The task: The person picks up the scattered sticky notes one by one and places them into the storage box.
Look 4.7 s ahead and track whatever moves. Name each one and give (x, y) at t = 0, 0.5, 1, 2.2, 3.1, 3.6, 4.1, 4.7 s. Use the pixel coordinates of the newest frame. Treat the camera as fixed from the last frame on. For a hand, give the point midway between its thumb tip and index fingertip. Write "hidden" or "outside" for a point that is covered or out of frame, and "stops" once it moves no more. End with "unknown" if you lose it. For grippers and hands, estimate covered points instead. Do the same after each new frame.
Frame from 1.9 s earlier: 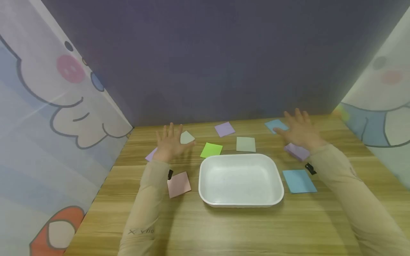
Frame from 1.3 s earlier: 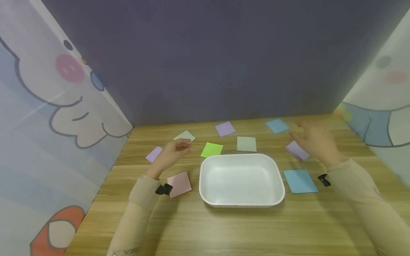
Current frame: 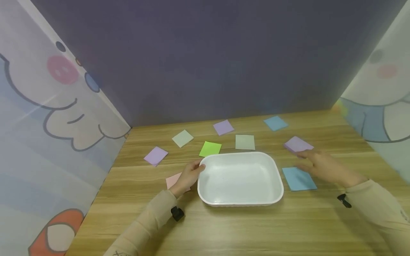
right hand: (300, 162) (296, 175) (297, 177) (299, 183) (300, 180) stops

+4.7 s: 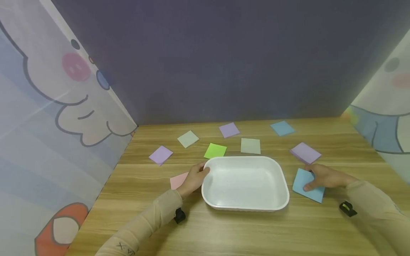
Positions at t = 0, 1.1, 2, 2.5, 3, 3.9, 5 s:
large blue sticky note pad: (309, 185) (309, 180) (307, 170) (305, 164) (286, 164) (277, 169) (268, 180)
right hand: (308, 188) (311, 172) (311, 164) (305, 158) (287, 158) (277, 162) (265, 175)

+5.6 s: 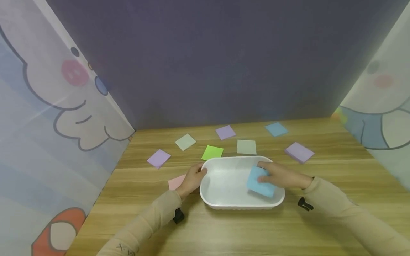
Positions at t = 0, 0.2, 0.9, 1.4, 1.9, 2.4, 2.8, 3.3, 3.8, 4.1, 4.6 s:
large blue sticky note pad: (262, 182) (261, 183) (256, 187) stops
right hand: (260, 181) (258, 182) (252, 187) (251, 187) (250, 184) (250, 184) (249, 183) (249, 179) (268, 162) (280, 153) (294, 148)

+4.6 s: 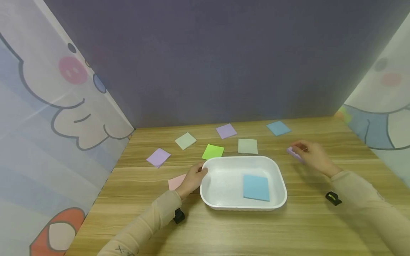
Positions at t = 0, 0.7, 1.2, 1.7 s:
right hand: (296, 148) (302, 146) (306, 147) (306, 152)

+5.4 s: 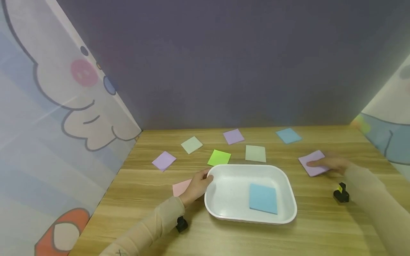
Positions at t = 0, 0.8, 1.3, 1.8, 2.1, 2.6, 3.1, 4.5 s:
thick purple sticky note pad: (314, 163) (305, 148) (309, 145) (305, 144) (303, 144) (298, 143) (292, 145) (274, 156)
right hand: (316, 164) (309, 146) (314, 143) unknown

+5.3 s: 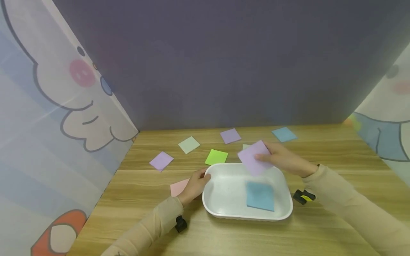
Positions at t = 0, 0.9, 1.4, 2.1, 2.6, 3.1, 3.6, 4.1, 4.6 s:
thick purple sticky note pad: (256, 158) (240, 169) (237, 181) (236, 195) (236, 199) stops
right hand: (256, 155) (238, 169) (235, 181) (231, 198) (232, 203) (231, 206) (230, 204) stops

